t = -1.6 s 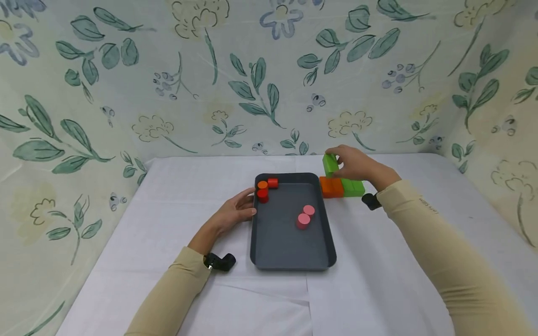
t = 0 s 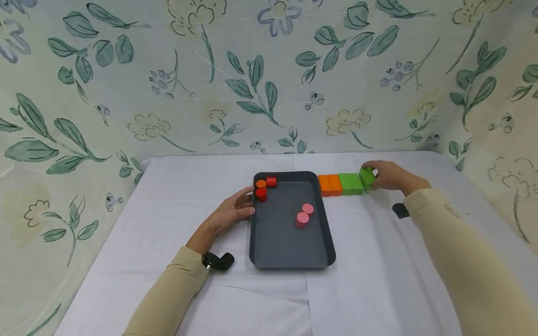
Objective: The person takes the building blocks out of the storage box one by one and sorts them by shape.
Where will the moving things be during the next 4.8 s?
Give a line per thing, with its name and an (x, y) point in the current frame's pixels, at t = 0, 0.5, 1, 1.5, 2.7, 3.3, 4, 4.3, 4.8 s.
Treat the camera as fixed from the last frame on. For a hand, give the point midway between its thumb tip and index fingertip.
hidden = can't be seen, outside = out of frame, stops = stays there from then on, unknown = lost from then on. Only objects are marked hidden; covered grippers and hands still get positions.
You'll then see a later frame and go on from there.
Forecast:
pink cylinder block: (308, 210) (308, 210) (308, 210) (308, 210) (308, 210) (307, 214) (309, 209) (319, 199) (333, 198)
right hand: (372, 179) (370, 184) (369, 185) (368, 182) (317, 209) (308, 217) (309, 210) (321, 200) (335, 198)

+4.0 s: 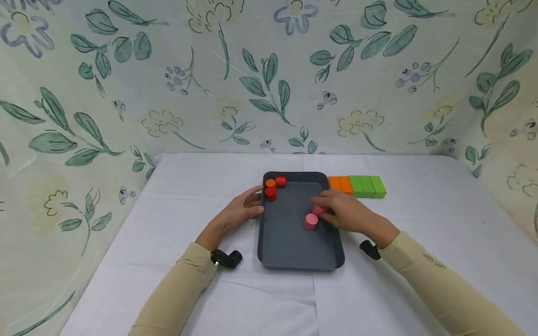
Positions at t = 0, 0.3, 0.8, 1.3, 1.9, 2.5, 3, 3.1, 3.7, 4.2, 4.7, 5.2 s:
pink cylinder block: (319, 210) (330, 200) (344, 200) (342, 202) stops
right hand: (319, 211) (332, 201) (346, 200) (345, 204) (343, 203) (344, 205) (344, 204) (343, 203) (321, 211) (316, 220) stops

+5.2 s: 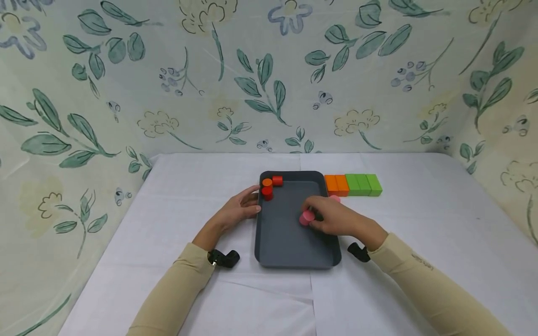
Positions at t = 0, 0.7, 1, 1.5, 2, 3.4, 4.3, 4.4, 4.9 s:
pink cylinder block: (307, 217) (314, 210) (323, 204) (351, 200) (353, 200) (347, 202) stops
right hand: (310, 220) (317, 211) (328, 206) (354, 201) (356, 200) (352, 205) (332, 190) (324, 190) (288, 196)

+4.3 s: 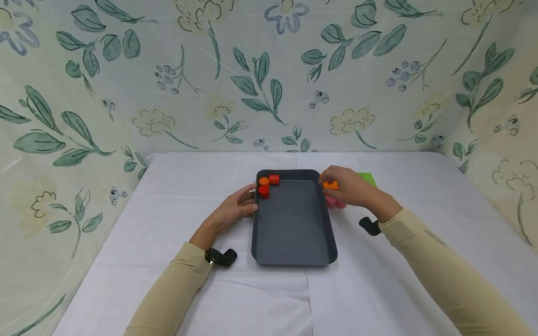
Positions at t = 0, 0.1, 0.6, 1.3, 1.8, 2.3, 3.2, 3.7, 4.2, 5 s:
red cylinder block: (263, 191) (263, 191) (263, 191) (263, 194) (263, 194) (278, 187) (353, 190) (362, 193) (358, 196) (356, 201)
right hand: (328, 188) (320, 188) (285, 194) (267, 196) (266, 198) (279, 190) (354, 191) (363, 194) stops

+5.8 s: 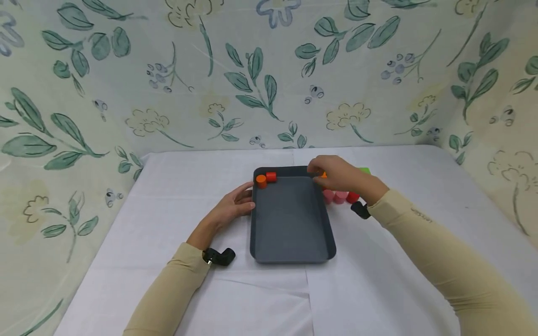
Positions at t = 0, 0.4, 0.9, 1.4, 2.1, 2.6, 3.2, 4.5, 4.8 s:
orange cylinder block: (261, 180) (261, 180) (261, 180) (261, 180) (260, 180) (262, 177) (298, 161) (379, 187) (375, 190)
right hand: (316, 176) (293, 177) (269, 180) (265, 182) (264, 182) (264, 180) (300, 162) (381, 186) (379, 190)

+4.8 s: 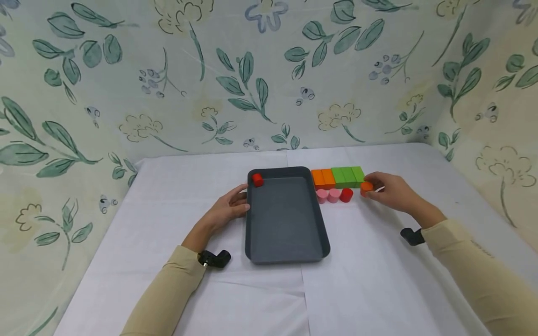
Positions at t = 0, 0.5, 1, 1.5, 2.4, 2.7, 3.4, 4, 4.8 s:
orange cylinder block: (367, 188) (360, 192) stops
right hand: (370, 188) (364, 192) (363, 194) (363, 196) (341, 173) (315, 171) (274, 177) (259, 180) (256, 182)

